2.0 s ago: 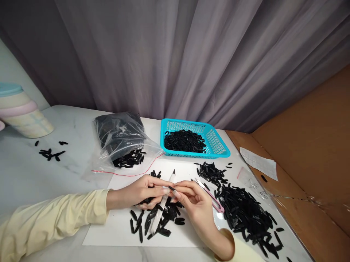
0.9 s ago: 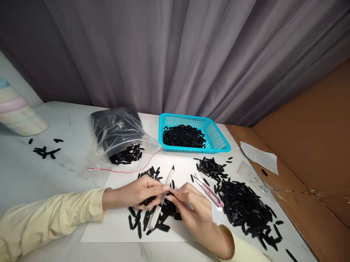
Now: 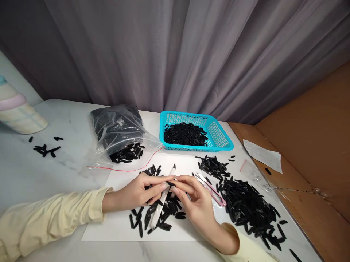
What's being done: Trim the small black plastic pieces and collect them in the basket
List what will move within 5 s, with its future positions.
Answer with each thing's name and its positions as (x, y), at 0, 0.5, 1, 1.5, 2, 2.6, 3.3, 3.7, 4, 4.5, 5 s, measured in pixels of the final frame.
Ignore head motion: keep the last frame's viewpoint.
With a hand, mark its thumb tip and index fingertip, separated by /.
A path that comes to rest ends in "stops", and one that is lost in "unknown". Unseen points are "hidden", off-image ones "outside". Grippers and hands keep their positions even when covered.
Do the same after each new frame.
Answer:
handful of black plastic pieces: (148, 188) (148, 189) (148, 183) (148, 184) (148, 185) (150, 184) (144, 182) hidden hidden hidden (163, 161)
small black plastic piece: (171, 184) (169, 183) (174, 167) hidden hidden hidden hidden hidden hidden hidden hidden
small black plastic piece: hidden hidden hidden hidden hidden hidden (164, 167) (172, 166) (175, 165) (182, 163) (189, 161)
left hand: (166, 185)/(176, 175) (164, 185)/(176, 177) (165, 180)/(171, 169) (159, 166)/(168, 165) (159, 163)/(159, 181) (163, 168)/(164, 175) (161, 162)/(159, 166) (170, 160)/(168, 163) (184, 133)/(176, 139) (193, 162)/(183, 152) (192, 165)/(196, 169)
right hand: (174, 187)/(176, 181) (174, 186)/(177, 180) (183, 172)/(187, 167) (163, 179)/(157, 180) (149, 187)/(147, 184) (162, 165)/(168, 169) (166, 164)/(170, 160) (173, 158)/(179, 144) (188, 142)/(191, 133) (189, 148)/(187, 142) (193, 150)/(190, 144)

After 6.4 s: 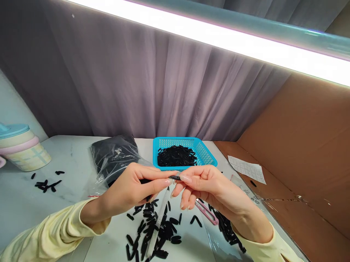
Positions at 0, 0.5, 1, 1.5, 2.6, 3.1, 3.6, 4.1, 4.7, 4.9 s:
handful of black plastic pieces: (145, 181) (145, 187) (145, 197) (147, 198) (144, 190) (144, 185) (145, 197) (146, 196) (146, 194) hidden
small black plastic piece: (175, 178) (175, 179) (177, 185) (176, 185) (176, 184) (173, 177) stops
left hand: (170, 181)/(181, 174) (167, 183)/(185, 176) (164, 189)/(181, 180) (164, 189)/(184, 180) (172, 181)/(152, 208) (167, 180)/(168, 196) (166, 186)/(172, 190) (165, 191)/(171, 195) (167, 185)/(167, 198) (166, 189)/(171, 195)
right hand: (180, 173)/(175, 191) (180, 175)/(174, 190) (178, 179)/(173, 197) (178, 181)/(175, 198) (181, 185)/(172, 187) (175, 183)/(163, 180) (176, 182)/(163, 173) (177, 180)/(166, 183) stops

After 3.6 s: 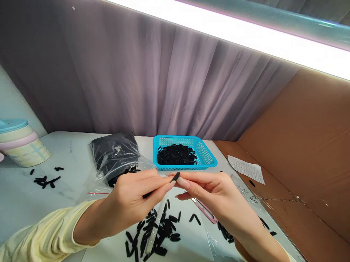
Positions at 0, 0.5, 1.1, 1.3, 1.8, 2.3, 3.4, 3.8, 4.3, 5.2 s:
small black plastic piece: (176, 177) (175, 177) (175, 176) (175, 177) (175, 177) (175, 178) (180, 184) (179, 181) (174, 179) (174, 179)
left hand: (168, 184)/(174, 188) (167, 188)/(173, 192) (169, 183)/(169, 196) (168, 187)/(172, 193) (166, 190)/(171, 189) (165, 190)/(172, 188) (175, 181)/(154, 204) (177, 179)/(151, 191) (176, 171)/(154, 189) (174, 172)/(155, 189)
right hand: (179, 180)/(165, 171) (179, 178)/(167, 181) (179, 180)/(167, 179) (180, 178)/(168, 179) (180, 177)/(167, 179) (181, 179)/(172, 186) (188, 184)/(174, 183) (187, 180)/(177, 184) (183, 179)/(176, 180) (181, 180)/(174, 178)

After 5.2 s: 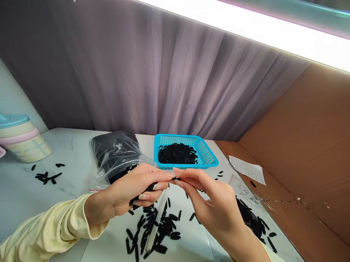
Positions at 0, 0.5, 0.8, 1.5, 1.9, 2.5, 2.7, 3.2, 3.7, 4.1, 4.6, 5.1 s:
white-handled craft knife: (158, 218) (158, 218) (158, 218) (158, 218) (158, 218) (158, 218) (158, 218) (158, 218) (158, 218) (154, 222) (198, 195) (187, 166)
handful of black plastic pieces: (145, 191) (146, 191) (148, 191) (152, 189) (154, 186) (154, 184) (153, 183) (153, 190) (134, 212) (129, 215) (127, 212) (134, 182)
small black plastic piece: (176, 178) (176, 175) (176, 174) (179, 180) (179, 181) (175, 176) (174, 174) (177, 177) (161, 204) (156, 205) (154, 201) (162, 171)
left hand: (177, 171)/(157, 188) (175, 169)/(156, 187) (174, 169)/(155, 189) (176, 175)/(159, 197) (178, 179)/(165, 203) (175, 173)/(164, 191) (174, 170)/(157, 188) (176, 172)/(158, 192) (163, 198)/(160, 213) (158, 199)/(142, 214) (155, 192)/(132, 211) (155, 169)/(138, 196)
right hand: (184, 179)/(177, 176) (184, 177)/(178, 174) (182, 178)/(177, 173) (185, 181)/(175, 178) (195, 181)/(176, 184) (188, 187)/(172, 176) (187, 184)/(173, 172) (192, 171)/(180, 172) (198, 200)/(192, 192) (166, 198)/(165, 199) (185, 199)/(187, 209) (174, 173)/(183, 199)

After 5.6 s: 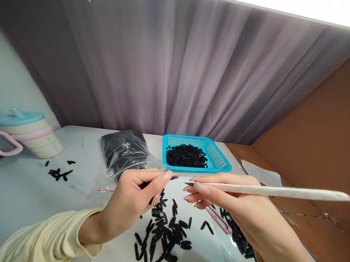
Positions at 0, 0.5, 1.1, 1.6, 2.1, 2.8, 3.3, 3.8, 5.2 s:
white-handled craft knife: hidden (244, 210) (240, 220) (231, 224) (179, 229) (250, 204) (252, 213) (223, 240) (194, 243)
handful of black plastic pieces: (144, 186) (148, 190) (149, 191) (149, 191) (152, 192) (151, 194) (151, 195) hidden (173, 190)
small black plastic piece: (173, 178) (180, 189) (178, 190) (178, 190) (173, 181) (176, 183) (177, 186) hidden hidden
left hand: (169, 173)/(148, 201) (177, 185)/(169, 210) (177, 186)/(168, 211) (176, 183)/(167, 209) (173, 176)/(156, 195) (174, 177)/(156, 199) (174, 181)/(154, 205) (189, 154)/(187, 151) (192, 163)/(195, 177)
right hand: (193, 185)/(189, 188) (197, 198)/(205, 212) (191, 199)/(192, 213) (195, 201)/(198, 220) (188, 212)/(174, 197) (193, 185)/(206, 208) (191, 190)/(201, 211) (208, 199)/(199, 195) (176, 187)/(183, 194)

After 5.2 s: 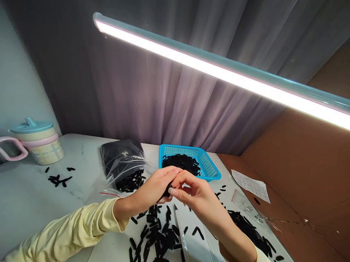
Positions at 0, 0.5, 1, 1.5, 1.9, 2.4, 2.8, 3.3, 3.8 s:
handful of black plastic pieces: (167, 191) (164, 188) (158, 186) (158, 186) (157, 186) (146, 196) (146, 195) (154, 190) (163, 181)
left hand: (182, 168)/(185, 180) (182, 168)/(185, 170) (182, 172)/(185, 176) (180, 171)/(175, 188) (181, 175)/(186, 175) (180, 175)/(187, 178) (180, 175)/(181, 183) (180, 174)/(186, 171) (178, 165)/(183, 169)
right hand: (169, 186)/(174, 192) (187, 170)/(183, 169) (188, 171)/(184, 168) (187, 174)/(184, 171) (187, 176)/(183, 173) (188, 178)/(183, 174) (191, 180)/(184, 176) (187, 175)/(180, 173) (184, 166)/(182, 169)

